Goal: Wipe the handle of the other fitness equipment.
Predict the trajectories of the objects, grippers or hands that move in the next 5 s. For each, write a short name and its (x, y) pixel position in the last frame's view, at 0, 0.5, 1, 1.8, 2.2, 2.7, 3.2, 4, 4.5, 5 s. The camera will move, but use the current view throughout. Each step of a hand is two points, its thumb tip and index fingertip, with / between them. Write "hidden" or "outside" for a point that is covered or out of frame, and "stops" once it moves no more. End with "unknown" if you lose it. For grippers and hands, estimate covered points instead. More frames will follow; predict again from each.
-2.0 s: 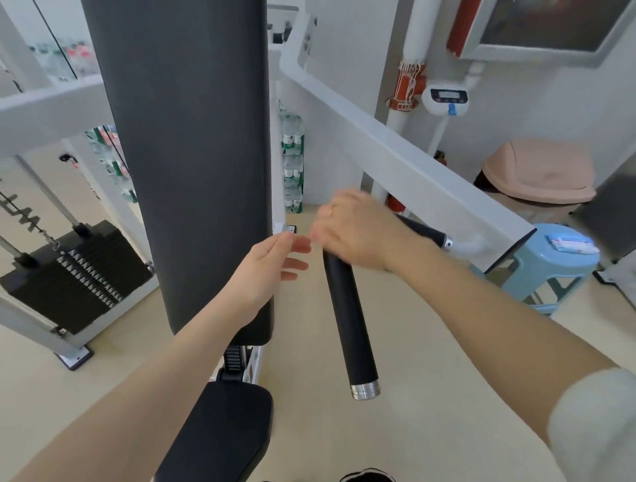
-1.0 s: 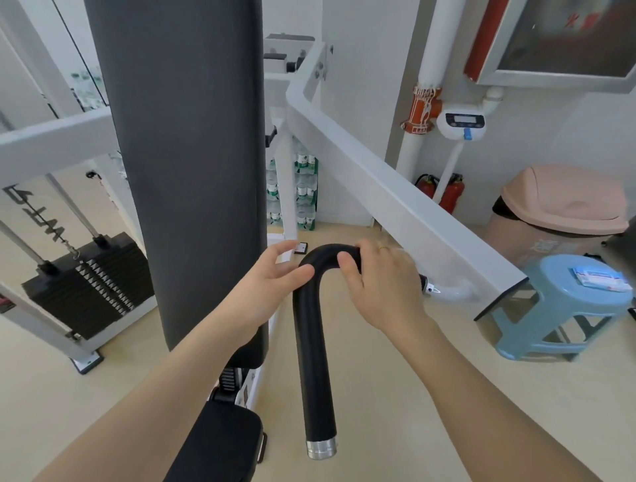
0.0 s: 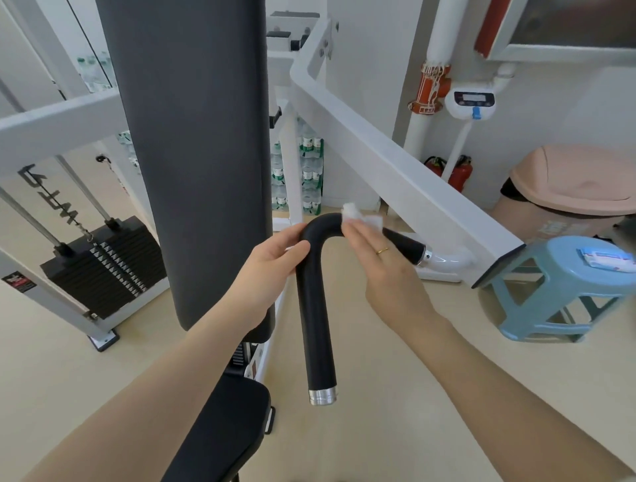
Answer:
white wet wipe: (358, 216) (327, 268) (335, 292) (335, 309) hidden hidden hidden (328, 284) (303, 370) (323, 298)
left hand: (305, 246)/(322, 224) (308, 253)/(312, 222) (306, 258)/(307, 246) (298, 264)/(314, 263) (258, 259)/(288, 261) (272, 258)/(284, 247) (309, 260)/(311, 231) (304, 276)/(311, 240) (307, 294)/(298, 251) (307, 291)/(304, 259)
right hand: (380, 258)/(353, 223) (320, 274)/(307, 238) (332, 306)/(305, 256) (325, 312)/(315, 272) (291, 310)/(293, 300) (324, 216)/(337, 217) (402, 256)/(390, 218) (324, 282)/(304, 275) (325, 329)/(295, 336) (317, 308)/(319, 266)

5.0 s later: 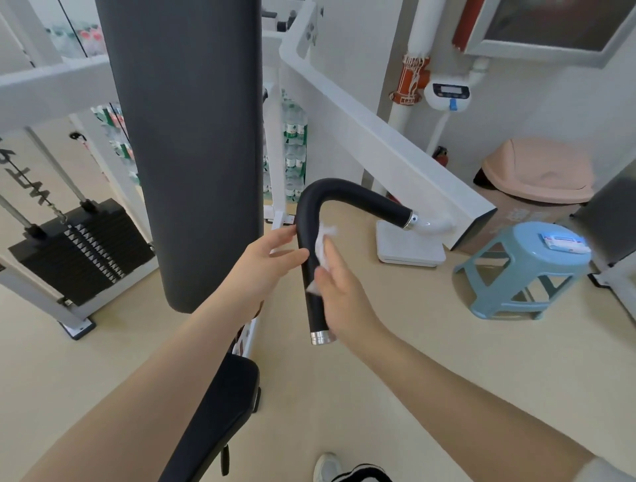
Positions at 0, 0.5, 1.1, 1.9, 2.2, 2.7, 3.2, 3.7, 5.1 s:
white wet wipe: (322, 253) (190, 338) outside outside outside outside outside outside outside
left hand: (308, 248)/(303, 222) (162, 283)/(205, 294) outside outside outside outside outside outside outside
right hand: (317, 262)/(318, 226) (202, 309)/(181, 322) outside outside outside outside outside outside outside

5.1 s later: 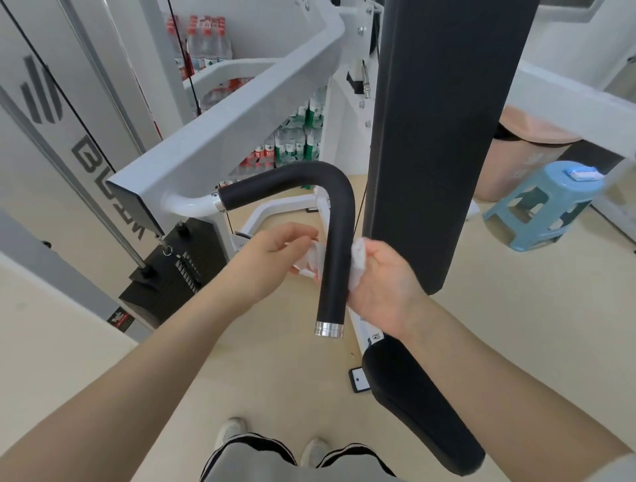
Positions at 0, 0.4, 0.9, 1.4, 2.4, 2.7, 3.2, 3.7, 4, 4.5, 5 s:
white wet wipe: (356, 262) (335, 274) (325, 308) (332, 199) (323, 284) (322, 308) (332, 256) (284, 217) (259, 196) (284, 188) (310, 179)
left hand: (308, 234)/(325, 230) (324, 243)/(336, 242) (313, 215)/(333, 244) (279, 197)/(313, 220) (310, 203)/(339, 216) (307, 206)/(338, 215) (295, 190)/(327, 210) (228, 165)/(246, 169) (208, 179)/(220, 169) (213, 236)/(195, 211) (254, 188)/(258, 163)
right hand: (356, 242)/(321, 250) (335, 264)/(321, 260) (320, 335)/(301, 300) (335, 218)/(319, 205) (318, 273)/(305, 279) (313, 317)/(306, 328) (329, 266)/(343, 263) (274, 175)/(263, 170) (269, 180)/(264, 173) (260, 214)/(246, 210) (314, 184)/(315, 172)

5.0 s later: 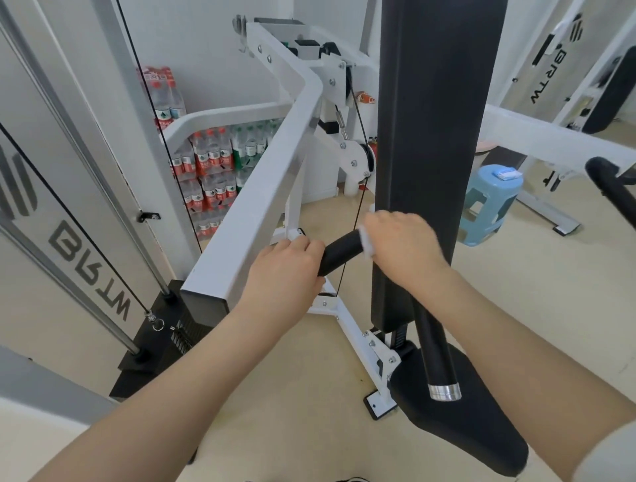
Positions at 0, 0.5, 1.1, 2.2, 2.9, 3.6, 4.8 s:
white wet wipe: (366, 240) (387, 241) (414, 243) (433, 278) (375, 248) (382, 245) (421, 265)
left hand: (328, 262)/(323, 236) (326, 259)/(315, 235) (393, 281)/(391, 260) (419, 301)/(411, 267) (363, 269)/(376, 254) (343, 254)/(358, 242) (336, 240)/(358, 221)
right hand: (372, 244)/(369, 232) (351, 239)/(340, 228) (403, 245)/(388, 262) (420, 298)/(403, 295) (396, 256)/(378, 254) (380, 232)/(366, 240) (398, 277)/(404, 278)

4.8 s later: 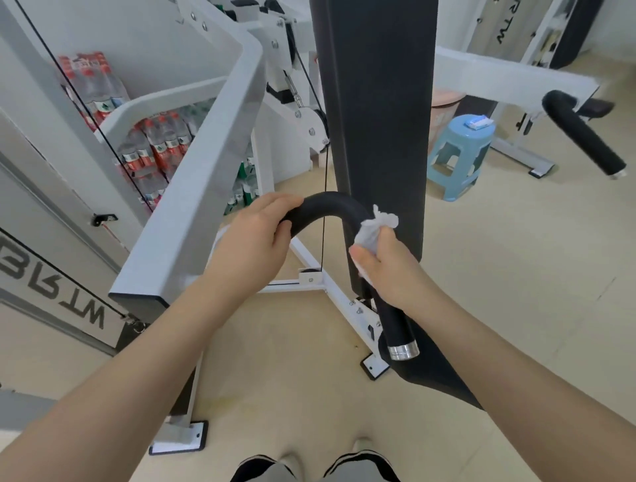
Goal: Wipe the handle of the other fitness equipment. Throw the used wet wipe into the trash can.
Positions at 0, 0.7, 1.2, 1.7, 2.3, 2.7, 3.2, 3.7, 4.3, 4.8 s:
white wet wipe: (374, 230) (315, 199) (396, 314) outside outside outside outside (616, 57) (548, 46) (494, 56)
left hand: (278, 216)/(299, 193) (246, 240)/(267, 215) (353, 292)/(369, 267) outside outside outside outside (614, 57)/(615, 53) (545, 47)/(545, 46) (481, 61)/(479, 62)
right hand: (351, 245)/(361, 244) (323, 215)/(331, 193) (380, 348)/(387, 362) outside outside outside outside (615, 56)/(617, 54) (549, 42)/(550, 48) (496, 58)/(497, 53)

